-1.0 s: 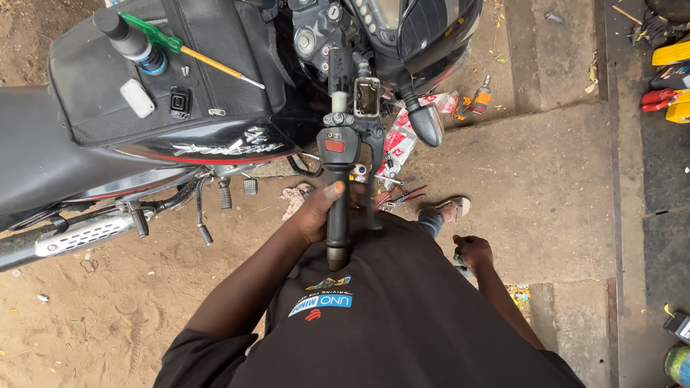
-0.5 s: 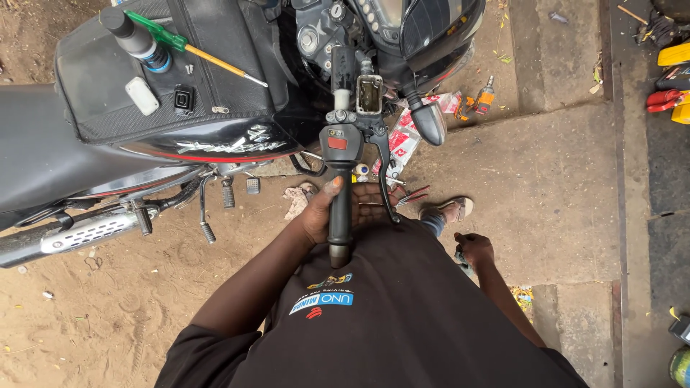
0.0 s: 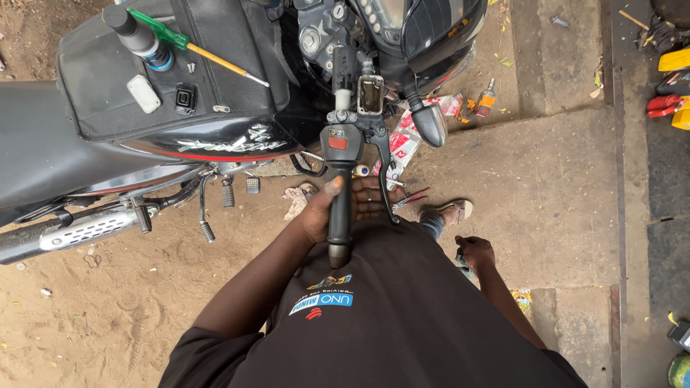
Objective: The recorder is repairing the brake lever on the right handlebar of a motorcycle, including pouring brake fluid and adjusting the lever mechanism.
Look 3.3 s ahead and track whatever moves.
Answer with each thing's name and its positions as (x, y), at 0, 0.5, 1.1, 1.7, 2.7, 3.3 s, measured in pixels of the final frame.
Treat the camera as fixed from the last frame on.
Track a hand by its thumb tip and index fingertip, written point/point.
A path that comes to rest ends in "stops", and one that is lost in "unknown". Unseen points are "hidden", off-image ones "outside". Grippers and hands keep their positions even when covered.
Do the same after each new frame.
black brake lever: (383, 176) (378, 170) (363, 169) (355, 169) (372, 169) (370, 171)
left hand: (338, 178)/(379, 182) (338, 177)/(369, 181) (327, 174)/(355, 176) (325, 173)/(351, 178) (313, 168)/(370, 174) (311, 172)/(368, 174)

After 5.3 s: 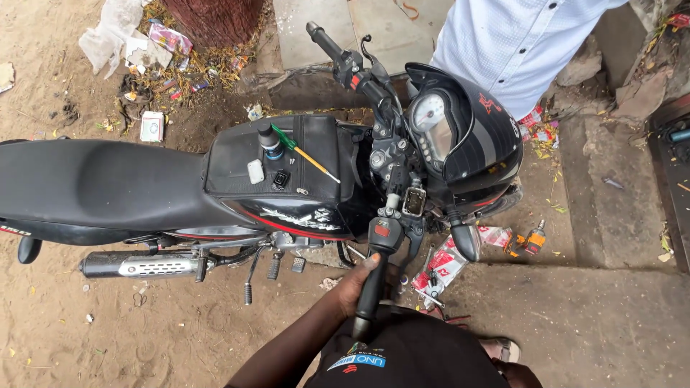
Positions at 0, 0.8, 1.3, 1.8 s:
dark greasy rag: hidden (448, 328) (409, 312) (410, 309)
left hand: (376, 254)/(398, 273) (368, 257)/(394, 268) (377, 291)/(361, 261) (380, 290)/(363, 262)

